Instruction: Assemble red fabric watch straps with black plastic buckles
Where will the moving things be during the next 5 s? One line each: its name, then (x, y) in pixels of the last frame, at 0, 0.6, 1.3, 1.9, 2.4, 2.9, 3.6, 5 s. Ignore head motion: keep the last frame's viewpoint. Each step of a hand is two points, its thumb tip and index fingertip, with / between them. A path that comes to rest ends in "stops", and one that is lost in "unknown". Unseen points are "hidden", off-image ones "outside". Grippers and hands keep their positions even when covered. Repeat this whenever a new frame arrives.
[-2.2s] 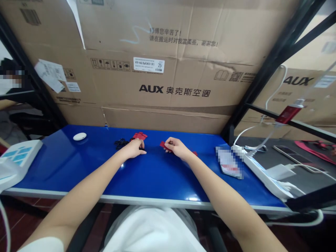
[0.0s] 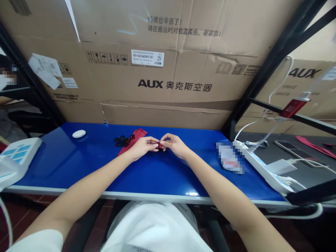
black plastic buckle: (159, 145) (157, 140) (152, 141) hidden hidden (158, 144) stops
left hand: (160, 146)/(160, 143) (149, 140)/(147, 137) (152, 137)/(149, 139) (159, 142)/(158, 140) (159, 143)/(158, 143) (160, 150)/(160, 142) (158, 146)/(156, 140) (156, 143)/(153, 141)
right hand: (161, 142)/(162, 141) (172, 145)/(173, 142) (166, 143)/(163, 141) (158, 142)/(162, 143) (159, 146)/(162, 145) (160, 146)/(163, 142) (160, 148)/(159, 141) (161, 149)/(158, 142)

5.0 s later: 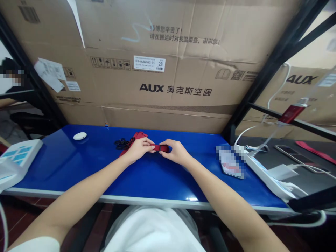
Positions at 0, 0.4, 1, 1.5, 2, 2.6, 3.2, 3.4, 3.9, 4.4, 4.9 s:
red fabric strap: (161, 148) (163, 150) (163, 144) (163, 143) (163, 143) (163, 143) (163, 143) (166, 141) (189, 136) (191, 138) (191, 138)
red fabric strap: hidden hidden hidden hidden hidden hidden hidden (133, 135) (143, 137) (166, 149) (166, 150)
black plastic buckle: (160, 148) (167, 148) (162, 137) (162, 137) (162, 137) (162, 137) (163, 137) (164, 137) (187, 133) stops
left hand: (156, 147)/(153, 144) (158, 155)/(160, 153) (164, 152)/(167, 145) (153, 145)/(149, 137) (162, 151)/(158, 141) unknown
right hand: (162, 152)/(159, 145) (167, 152)/(162, 146) (169, 149)/(169, 141) (167, 150)/(169, 140) unknown

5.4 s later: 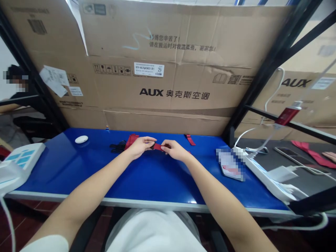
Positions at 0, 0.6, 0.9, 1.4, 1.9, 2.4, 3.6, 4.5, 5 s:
red fabric strap: (159, 148) (163, 146) (157, 146) (165, 143) (164, 144) (159, 150) (164, 150) (162, 146) (159, 144)
black plastic buckle: hidden hidden hidden hidden (117, 145) (153, 149) (157, 150) (161, 146) (151, 144)
left hand: (156, 143)/(156, 140) (157, 145)/(158, 141) (160, 148)/(159, 144) (124, 138)/(122, 139) (119, 148)/(118, 144) (157, 145)/(155, 143) (160, 151)/(160, 146) (158, 146)/(157, 142) (150, 143)/(148, 143)
right hand: (162, 147)/(162, 150) (164, 146)/(165, 148) (161, 146)/(159, 143) (164, 142)/(166, 145) (163, 144)/(165, 146) (159, 149)/(161, 150) (162, 147)/(165, 149) (166, 146)/(163, 141) (167, 145)/(169, 143)

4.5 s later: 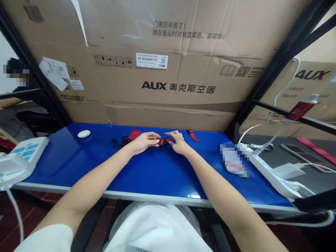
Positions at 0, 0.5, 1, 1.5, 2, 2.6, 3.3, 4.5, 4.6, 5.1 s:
black plastic buckle: (163, 141) (152, 139) (159, 141) hidden hidden hidden (163, 139) hidden hidden (166, 139)
left hand: (160, 141)/(159, 137) (151, 138)/(150, 138) (162, 137)/(159, 136) (164, 144)/(164, 141) (163, 140)/(164, 138) (163, 141)/(164, 139) (162, 142)/(161, 134) (162, 140)/(160, 137) (159, 138)/(158, 136) (163, 150)/(163, 149)
right hand: (168, 141)/(165, 136) (169, 140)/(171, 138) (162, 141)/(162, 144) (162, 145)/(164, 149) (163, 143)/(163, 144) (163, 143)/(165, 141) (163, 142)/(165, 138) (161, 143)/(162, 137) (164, 143)/(164, 137) (170, 142)/(169, 138)

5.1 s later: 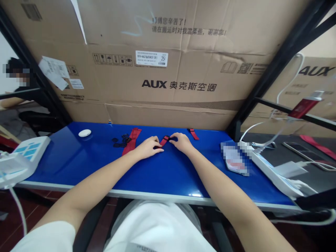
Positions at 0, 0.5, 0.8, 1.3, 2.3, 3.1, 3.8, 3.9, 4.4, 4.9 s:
red fabric strap: (164, 141) (163, 139) (163, 140) (163, 140) (187, 134) (190, 135) stops
red fabric strap: hidden hidden hidden hidden (137, 133) (141, 134) (140, 132) (141, 132) (167, 143) (176, 150)
black plastic buckle: (166, 138) (165, 134) (165, 134) (165, 134) (184, 131) (187, 130) stops
left hand: (163, 149)/(163, 148) (165, 145)/(167, 143) (159, 145)/(159, 137) unknown

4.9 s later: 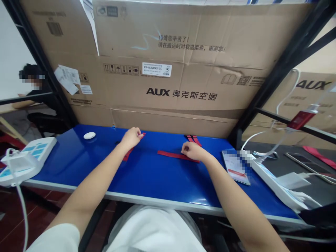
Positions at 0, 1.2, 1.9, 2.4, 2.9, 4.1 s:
red fabric strap: (177, 156) (179, 154) (180, 152) (185, 152) (184, 153) (172, 147)
black plastic buckle: hidden (153, 142) (162, 147) hidden hidden (157, 150)
left hand: (142, 137)/(141, 137) (155, 142)/(156, 140) (164, 148)/(165, 144) (138, 134)/(134, 136) unknown
right hand: (181, 151)/(182, 153) (166, 150)/(166, 152) (170, 148)/(169, 151) (173, 148)/(173, 151) (171, 150)/(171, 152) (169, 143)/(170, 145)

